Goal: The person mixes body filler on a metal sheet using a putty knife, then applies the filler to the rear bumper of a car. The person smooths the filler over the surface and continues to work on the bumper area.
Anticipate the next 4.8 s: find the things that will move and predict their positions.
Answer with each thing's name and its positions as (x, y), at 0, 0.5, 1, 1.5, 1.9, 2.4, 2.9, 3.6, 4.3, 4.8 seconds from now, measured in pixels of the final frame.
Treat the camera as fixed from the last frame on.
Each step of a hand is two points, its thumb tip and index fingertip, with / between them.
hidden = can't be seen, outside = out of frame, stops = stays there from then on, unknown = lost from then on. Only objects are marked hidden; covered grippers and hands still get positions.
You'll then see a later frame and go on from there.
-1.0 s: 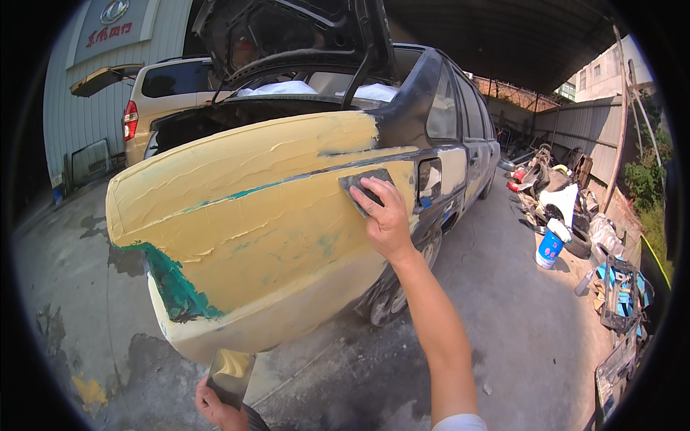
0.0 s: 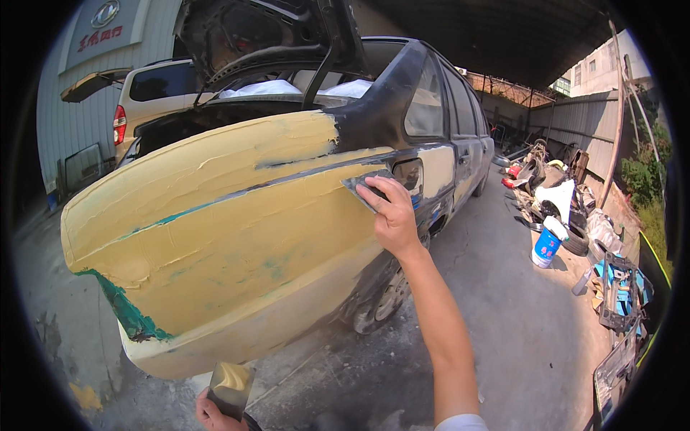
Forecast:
small dark filler spreader: (367, 187) (383, 173) (379, 265) (316, 370) (167, 328) (395, 218) (383, 192) (381, 188) (242, 257) (137, 313)
metal sheet with yellow filler: (230, 389) (245, 384) (254, 380) (248, 370) (190, 297) (84, 220) (120, 350) (133, 327) (43, 229) (22, 255)
left hand: (203, 396)/(208, 387) (220, 392)/(224, 384) (220, 389)/(235, 380) (202, 375)/(224, 369) (124, 314)/(153, 310) (41, 178)/(67, 201) (90, 345)/(83, 306) (96, 288)/(104, 291) (25, 185)/(40, 207) unknown
right hand: (379, 209)/(357, 190) (391, 195)/(375, 177) (386, 284)/(383, 260) (330, 398)/(304, 375) (191, 397)/(144, 315) (391, 229)/(398, 213) (382, 207)/(384, 186) (374, 212)/(377, 184) (232, 287)/(249, 237) (134, 340)/(136, 294)

